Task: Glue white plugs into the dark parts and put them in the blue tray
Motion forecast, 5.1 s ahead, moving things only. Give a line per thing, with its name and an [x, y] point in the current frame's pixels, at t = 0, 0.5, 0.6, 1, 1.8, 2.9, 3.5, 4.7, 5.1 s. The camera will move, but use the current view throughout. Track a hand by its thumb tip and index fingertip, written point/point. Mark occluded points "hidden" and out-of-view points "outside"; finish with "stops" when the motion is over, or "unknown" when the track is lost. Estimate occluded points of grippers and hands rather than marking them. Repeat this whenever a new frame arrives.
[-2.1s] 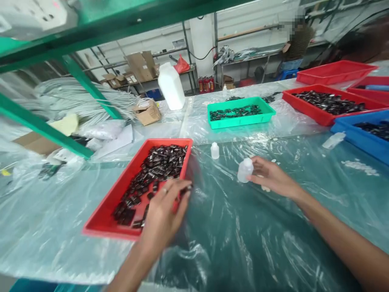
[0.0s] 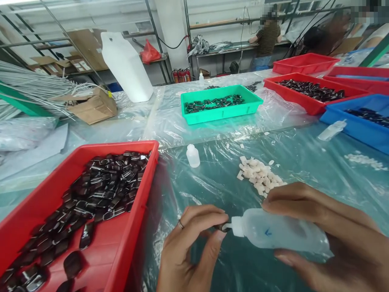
large translucent glue bottle: [280, 232] [285, 236] [285, 237] [290, 241] [294, 243] [303, 237] [291, 206] [275, 234] [280, 244]
dark glossy plastic part: [222, 227] [223, 229] [224, 229] [228, 233] [229, 233] [231, 233] [216, 231] [222, 233] [222, 234]
left hand: [220, 228]/[231, 222] [219, 229]/[231, 223] [219, 231]/[232, 223] [220, 233]/[236, 225] [222, 235]/[237, 227] [228, 236]/[237, 227] [223, 226]/[224, 226] [225, 235]/[228, 234] [224, 234]/[229, 232]

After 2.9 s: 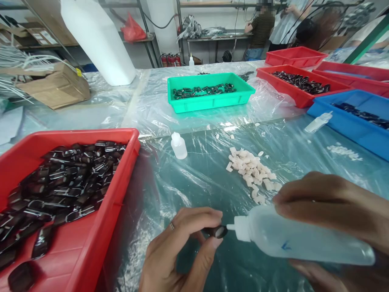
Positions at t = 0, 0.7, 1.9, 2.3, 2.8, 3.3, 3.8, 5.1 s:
large translucent glue bottle: [301, 238] [282, 198] [271, 231] [277, 244] [280, 244] [284, 243] [284, 243] [289, 246]
dark glossy plastic part: [216, 231] [199, 230] [205, 232] [206, 232] [205, 232] [211, 235] stops
left hand: [213, 234]/[223, 224] [207, 224]/[208, 224] [210, 232]/[213, 233] [209, 232]/[214, 232] [207, 231]/[214, 233] [208, 232]/[218, 233] [208, 234]/[220, 235] [211, 234]/[223, 236]
right hand: [282, 255]/[279, 217] [279, 206]/[274, 187] [264, 241]/[255, 219] [276, 264]/[257, 229] [277, 260]/[259, 227] [272, 262]/[262, 231] [277, 276]/[259, 248] [280, 266]/[262, 228]

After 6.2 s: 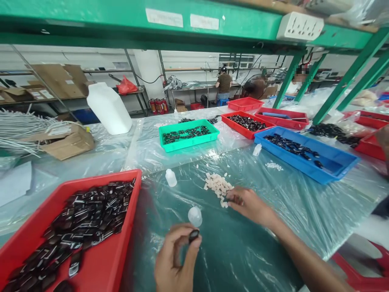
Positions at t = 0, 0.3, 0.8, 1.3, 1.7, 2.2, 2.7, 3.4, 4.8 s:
dark glossy plastic part: [193, 235] [211, 249] [220, 261] [215, 267] [213, 267] [217, 255] [215, 250] [214, 254] [224, 254]
small white plug: hidden [226, 204] [230, 248] [223, 263] [224, 256] [225, 249] [222, 245] hidden hidden
small white plug: hidden hidden hidden hidden hidden hidden [231, 178] [221, 248] [229, 250]
left hand: [194, 235]/[192, 233] [212, 248]/[212, 247] [225, 264]/[225, 264] [222, 263]/[223, 272] [222, 263]/[222, 272] [221, 253]/[224, 258] [219, 249]/[221, 251] [217, 253]/[218, 254] unknown
right hand: [226, 199]/[228, 198] [223, 207]/[224, 204] [233, 254]/[232, 251] [232, 275]/[226, 277] [231, 276]/[214, 264] [231, 188]/[230, 183] [227, 179]/[227, 177] [228, 253]/[221, 251] [231, 267]/[226, 242]

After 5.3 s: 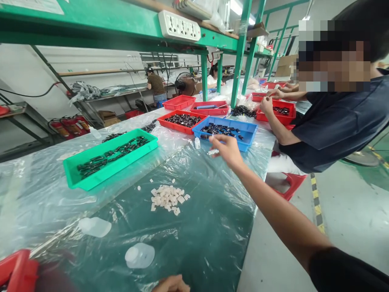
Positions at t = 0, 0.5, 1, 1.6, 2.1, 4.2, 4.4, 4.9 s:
large translucent glue bottle: [140, 255] [140, 255] [143, 264] [148, 259] [148, 257] hidden [158, 257] [163, 256]
dark glossy plastic part: hidden hidden hidden outside outside [135, 288] stops
right hand: [204, 147]/[205, 146] [181, 219]/[176, 206] [147, 272]/[143, 249] [154, 260]/[140, 250] [160, 256]/[142, 253] unknown

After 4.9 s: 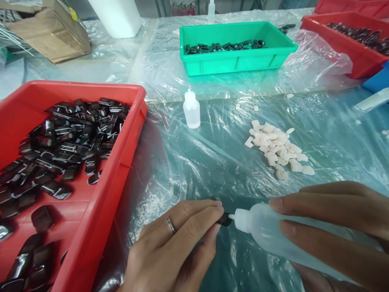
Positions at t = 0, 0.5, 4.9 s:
large translucent glue bottle: [301, 241] [300, 196] [251, 186]
dark glossy plastic part: [224, 220] [211, 227] [199, 211]
left hand: [208, 225]/[224, 210] [226, 235]/[226, 229] [206, 216]/[208, 206]
right hand: [303, 280]/[296, 243] [302, 203]/[296, 184] [255, 203]/[254, 173]

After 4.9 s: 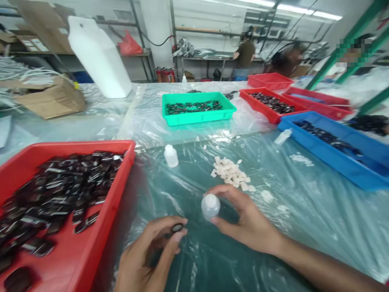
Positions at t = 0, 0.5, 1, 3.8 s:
dark glossy plastic part: [176, 229] [208, 262] [224, 260] [225, 262]
small white plug: hidden hidden [246, 196] [236, 258]
left hand: [180, 232]/[182, 224] [212, 263]/[217, 255] [223, 263]/[232, 260] [229, 270]/[234, 264]
right hand: [214, 219]/[210, 197] [245, 189]/[244, 185] [249, 200]/[247, 202] [291, 175]/[289, 174]

